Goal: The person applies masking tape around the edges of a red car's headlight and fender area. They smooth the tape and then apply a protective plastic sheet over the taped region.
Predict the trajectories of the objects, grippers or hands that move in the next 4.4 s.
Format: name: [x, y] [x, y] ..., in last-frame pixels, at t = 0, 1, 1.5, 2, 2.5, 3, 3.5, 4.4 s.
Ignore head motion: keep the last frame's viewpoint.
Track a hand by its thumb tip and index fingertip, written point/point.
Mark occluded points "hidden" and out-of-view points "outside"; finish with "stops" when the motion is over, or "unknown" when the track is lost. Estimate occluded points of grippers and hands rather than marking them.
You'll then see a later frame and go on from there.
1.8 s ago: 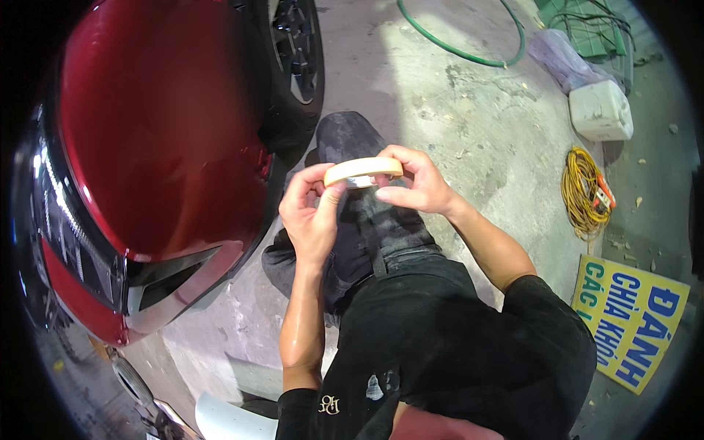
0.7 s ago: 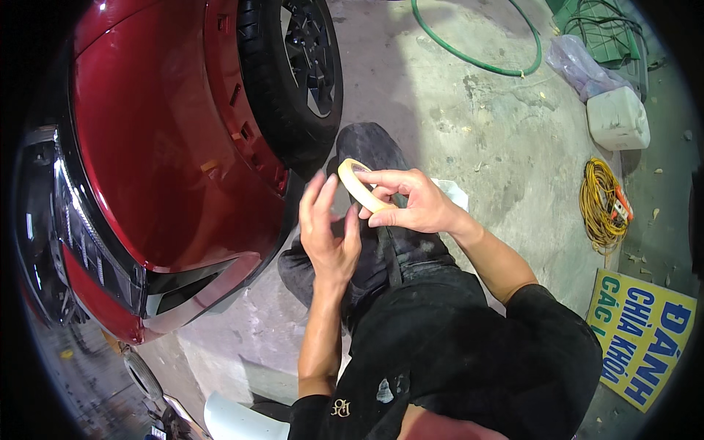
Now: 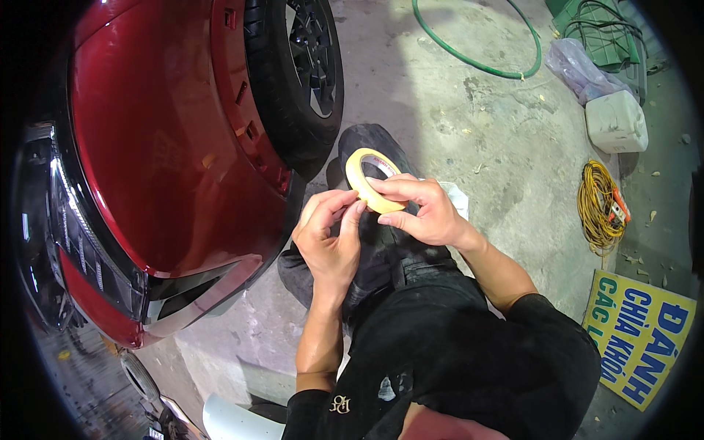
roll of beige masking tape: [376, 180] [392, 177] [388, 190] [390, 192] [395, 189] [390, 202] [382, 196] [378, 207]
left hand: [359, 202]/[354, 194] [360, 202]/[363, 201] [356, 209]/[360, 202] [361, 210]/[363, 204] [368, 205]/[368, 202] [366, 220]/[364, 215] [351, 214]/[348, 207] [357, 227]/[352, 223]
right hand: [383, 218]/[368, 179] [382, 218]/[374, 183] [379, 223]/[370, 191] [380, 223]/[370, 192] [386, 221]/[377, 192] [383, 233]/[370, 207] [378, 227]/[366, 200] [374, 238]/[362, 215]

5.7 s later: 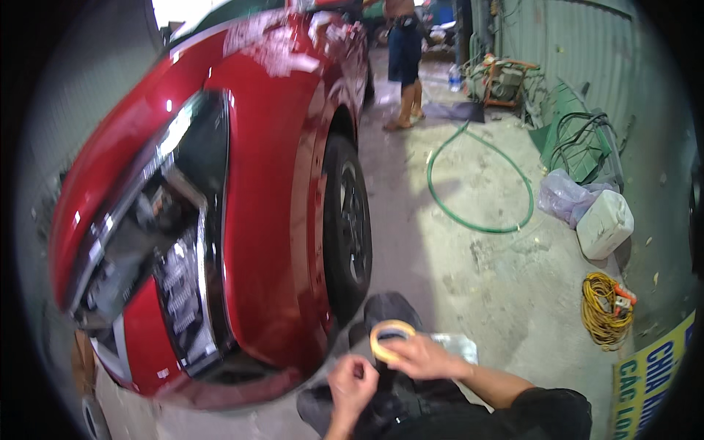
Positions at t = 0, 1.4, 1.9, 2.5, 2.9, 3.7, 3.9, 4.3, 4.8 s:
roll of beige masking tape: [393, 341] [390, 381] [369, 287] [314, 244] [264, 224] [245, 175] [255, 172] [251, 174] [217, 241]
left hand: [367, 363]/[364, 363] [286, 376]/[284, 383] [249, 408]/[243, 410] [295, 377]/[288, 381] [292, 367]/[290, 369] [249, 358]/[239, 361] [253, 346]/[250, 351] [262, 340]/[258, 350] [285, 358]/[280, 360]
right hand: [391, 365]/[382, 344] [416, 393]/[366, 375] [366, 340]/[336, 308] [341, 284]/[313, 293] [304, 277]/[290, 280] [240, 239]/[245, 208] [244, 233]/[250, 204] [241, 236]/[248, 209] [241, 305]/[231, 293]

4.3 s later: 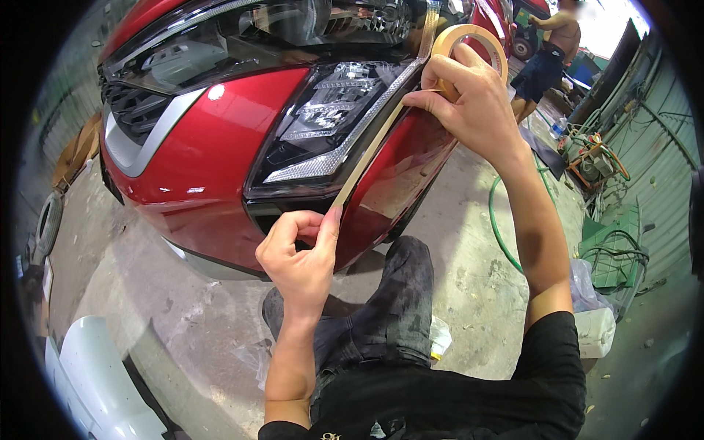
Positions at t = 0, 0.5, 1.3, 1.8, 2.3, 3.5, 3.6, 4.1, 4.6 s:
roll of beige masking tape: [469, 64] [407, 83] [357, 106] [366, 108] [366, 107] [371, 116] [373, 114] [375, 100] [366, 93]
left hand: [333, 211]/[322, 220] [319, 245]/[314, 244] [319, 241]/[313, 246] [320, 245]/[313, 253] [318, 244]/[311, 249] [317, 233]/[304, 243] [318, 233]/[306, 243] [315, 227]/[301, 238] [325, 219]/[266, 212]
right hand: [408, 100]/[433, 85] [367, 159]/[373, 140] [345, 174]/[350, 164] [350, 182]/[354, 168] [350, 180]/[351, 165] [363, 189]/[353, 174] [361, 188]/[351, 175] [361, 164]/[372, 151] [345, 159]/[339, 148]

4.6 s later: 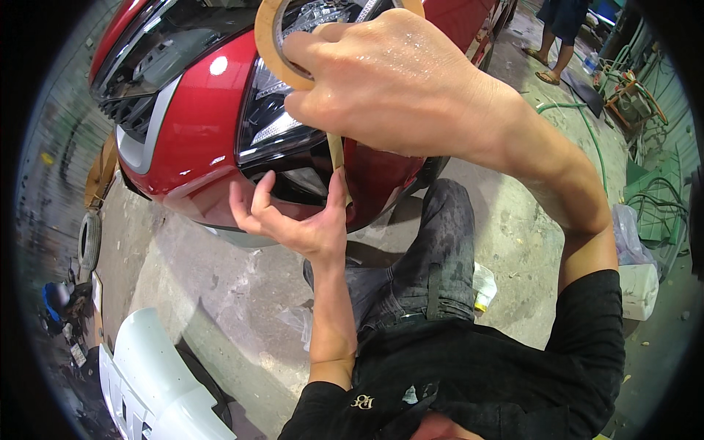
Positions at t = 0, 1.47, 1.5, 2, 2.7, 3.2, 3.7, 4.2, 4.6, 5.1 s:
roll of beige masking tape: [339, 26] [357, 17] [357, 17] [367, 19] [349, 15] [360, 13] [345, 29] [401, 132] [438, 222] [431, 220]
left hand: [337, 170]/[269, 174] [336, 156]/[258, 122] [336, 155]/[258, 122] [334, 155]/[241, 121] [336, 142]/[251, 109] [340, 134]/[243, 101] [339, 118]/[243, 84] [336, 110]/[244, 79] [403, 233]/[379, 195] [398, 245]/[393, 239]
right hand: [334, 101]/[324, 90] [360, 95]/[344, 83] [360, 95]/[344, 82] [353, 89]/[342, 74] [340, 88]/[331, 77] [356, 82]/[363, 69] [349, 104]/[344, 92] [426, 1]/[449, 8] [432, 240]/[418, 223] [435, 256]/[410, 239]

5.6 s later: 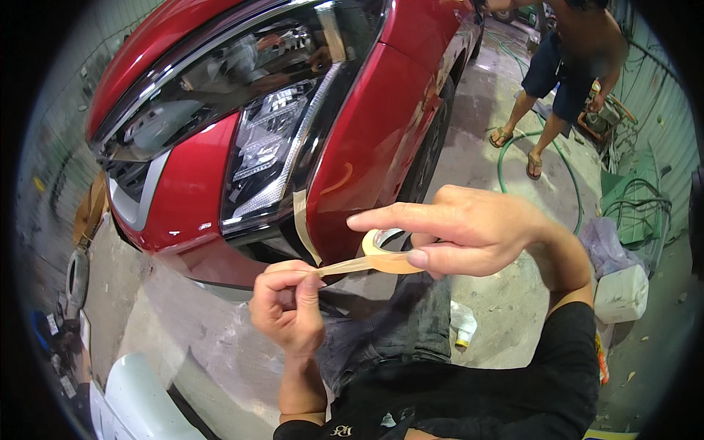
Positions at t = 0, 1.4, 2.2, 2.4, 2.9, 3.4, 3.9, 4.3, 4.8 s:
roll of beige masking tape: [394, 251] [394, 40] [397, 40] [398, 36] [403, 31] [408, 29] [405, 29] [411, 30] [403, 33]
left hand: [315, 274]/[303, 277] [291, 208]/[286, 216] [295, 202]/[284, 220] [291, 202]/[268, 230] [295, 189]/[268, 204] [299, 174]/[239, 141] [305, 160]/[227, 115] [309, 156]/[215, 108] [305, 150]/[208, 88]
right hand: [415, 258]/[365, 218] [359, 62]/[374, 46] [353, 59]/[371, 45] [351, 60]/[369, 45] [358, 58]/[378, 42] [357, 61]/[375, 46] [358, 61]/[376, 48] [366, 59]/[384, 46] [359, 63]/[379, 48]

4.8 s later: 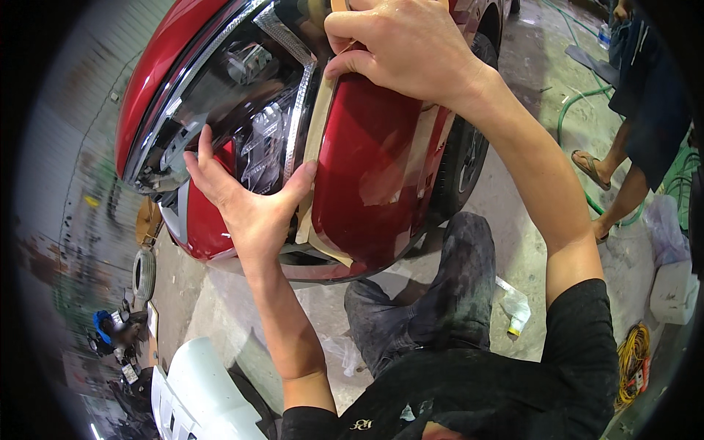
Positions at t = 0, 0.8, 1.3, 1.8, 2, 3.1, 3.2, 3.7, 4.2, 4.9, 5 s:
roll of beige masking tape: [380, 11] [379, 6] [384, 7] [381, 2] [381, 2] outside outside outside outside outside outside
left hand: [309, 163]/[200, 129] [312, 154]/[189, 121] [312, 143]/[188, 105] [303, 121]/[193, 48] [305, 113]/[194, 39] [309, 88]/[212, 11] [309, 90]/[215, 8] [329, 39]/outside [331, 22]/outside [328, 19]/outside [330, 17]/outside
right hand: [339, 61]/[357, 37] [342, 62]/[366, 37] [332, 57]/[347, 37] [323, 66]/[337, 40] [323, 68]/[336, 41] [368, 2]/outside outside [343, 7]/outside [386, 17]/outside outside outside

